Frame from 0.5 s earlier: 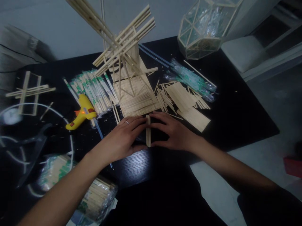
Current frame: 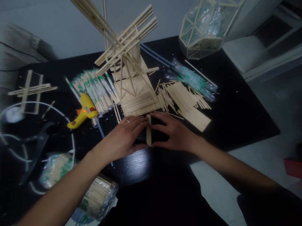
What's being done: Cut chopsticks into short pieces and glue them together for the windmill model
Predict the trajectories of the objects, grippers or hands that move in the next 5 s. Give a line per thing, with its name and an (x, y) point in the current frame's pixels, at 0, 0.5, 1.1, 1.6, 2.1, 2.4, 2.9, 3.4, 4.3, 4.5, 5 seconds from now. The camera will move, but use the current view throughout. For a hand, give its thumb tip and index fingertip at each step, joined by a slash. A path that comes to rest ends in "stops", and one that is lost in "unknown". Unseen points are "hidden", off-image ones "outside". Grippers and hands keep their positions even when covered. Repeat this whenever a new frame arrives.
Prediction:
short glued chopstick pieces: (149, 130) (149, 130) (149, 130) (149, 130) (149, 130) (150, 131) (156, 122) (156, 120) (157, 119) stops
left hand: (148, 145)/(152, 124) (148, 145)/(151, 127) (148, 146)/(152, 126) (148, 145)/(152, 125) (148, 145)/(153, 125) (147, 145)/(153, 124) (147, 145)/(150, 123) (145, 133)/(145, 134) (142, 135)/(147, 132) (142, 136)/(146, 133) (144, 128)/(141, 132)
right hand: (153, 145)/(148, 128) (152, 144)/(147, 128) (151, 145)/(146, 129) (151, 145)/(147, 131) (152, 144)/(147, 128) (151, 147)/(147, 126) (163, 125)/(154, 121) (169, 105)/(163, 110) (171, 103)/(164, 109) (172, 104)/(164, 109) (170, 107)/(164, 110)

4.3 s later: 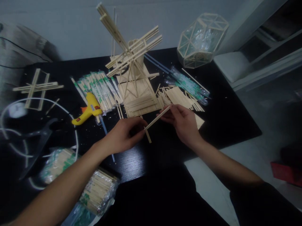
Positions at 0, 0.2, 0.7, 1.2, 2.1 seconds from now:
short glued chopstick pieces: (158, 117) (158, 117) (157, 116) (156, 111) (158, 117)
left hand: (144, 132)/(148, 129) (144, 132)/(148, 130) (146, 126)/(142, 130) (144, 122)/(141, 127) (145, 125)/(143, 129)
right hand: (171, 103)/(165, 109) (172, 104)/(165, 109) (170, 106)/(164, 110) (169, 109)/(172, 107) (163, 112)/(163, 113)

